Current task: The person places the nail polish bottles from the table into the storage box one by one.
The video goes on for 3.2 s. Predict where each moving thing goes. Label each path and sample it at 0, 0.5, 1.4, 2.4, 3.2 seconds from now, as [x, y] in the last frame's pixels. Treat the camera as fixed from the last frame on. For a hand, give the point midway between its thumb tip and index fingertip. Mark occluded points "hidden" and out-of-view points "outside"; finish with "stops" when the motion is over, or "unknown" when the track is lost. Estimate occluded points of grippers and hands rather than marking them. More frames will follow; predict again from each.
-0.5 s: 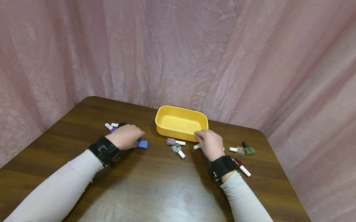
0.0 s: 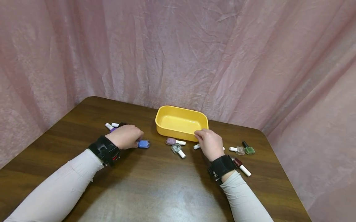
blue nail polish bottle: [142, 144] [143, 144] [148, 140] [163, 126] [170, 121]
left hand: [137, 144] [137, 144] [142, 140] [156, 126] [165, 121]

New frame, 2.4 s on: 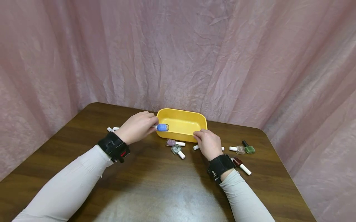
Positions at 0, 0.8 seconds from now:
blue nail polish bottle: [161, 128] [169, 123]
left hand: [155, 127] [164, 123]

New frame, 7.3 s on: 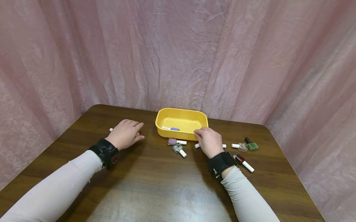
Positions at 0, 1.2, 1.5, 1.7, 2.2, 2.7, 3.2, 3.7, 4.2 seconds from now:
purple nail polish bottle: hidden hidden hidden hidden hidden hidden hidden [145, 131] [150, 125]
left hand: [142, 130] [138, 138] [137, 137] [137, 137] [138, 136] [138, 136] [140, 135] [144, 131] [148, 125]

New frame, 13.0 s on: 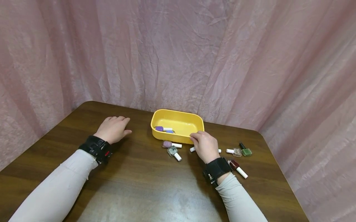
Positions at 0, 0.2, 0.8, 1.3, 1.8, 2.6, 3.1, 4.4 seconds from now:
black nail polish bottle: hidden hidden hidden [121, 130] [121, 130] [122, 131] [124, 128] [133, 126]
left hand: [129, 125] [127, 126] [124, 130] [121, 132] [120, 133] [122, 134] [124, 130] [134, 127]

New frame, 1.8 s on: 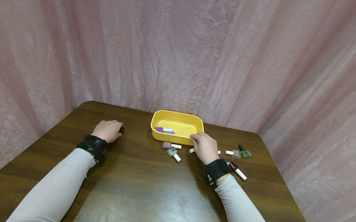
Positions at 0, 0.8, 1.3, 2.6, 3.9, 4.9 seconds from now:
black nail polish bottle: [121, 130] [122, 130] [124, 128] [133, 126] [152, 121] [167, 120]
left hand: [120, 133] [122, 133] [124, 130] [134, 127] [153, 120] [168, 122]

